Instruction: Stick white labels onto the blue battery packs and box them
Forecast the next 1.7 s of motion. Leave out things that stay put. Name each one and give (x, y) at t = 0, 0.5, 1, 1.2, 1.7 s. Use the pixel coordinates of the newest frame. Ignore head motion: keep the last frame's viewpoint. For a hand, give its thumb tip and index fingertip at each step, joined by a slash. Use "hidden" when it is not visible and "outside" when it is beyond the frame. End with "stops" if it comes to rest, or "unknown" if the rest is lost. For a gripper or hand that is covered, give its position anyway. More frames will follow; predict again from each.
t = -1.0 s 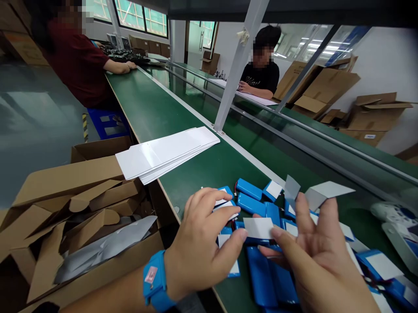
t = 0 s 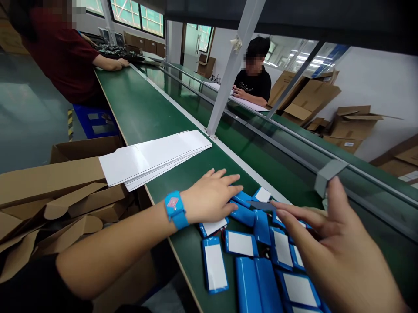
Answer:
white adhesive label: (250, 197) (239, 197) (240, 202) stops
white adhesive label: (282, 196) (274, 193) (250, 207) (249, 216) (244, 219)
left hand: (238, 210)/(244, 191) (231, 196)/(235, 196) (239, 209)/(237, 206) (243, 227)/(242, 222) (239, 237)/(239, 230)

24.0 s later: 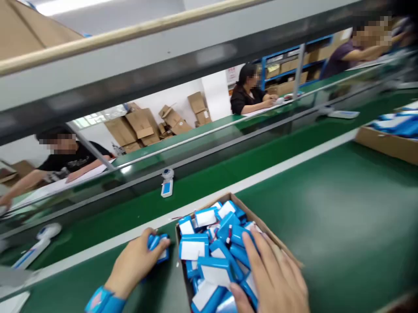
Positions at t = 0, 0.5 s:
blue battery pack: (158, 246) (143, 238)
left hand: (161, 241)/(155, 238) (152, 228)/(150, 219)

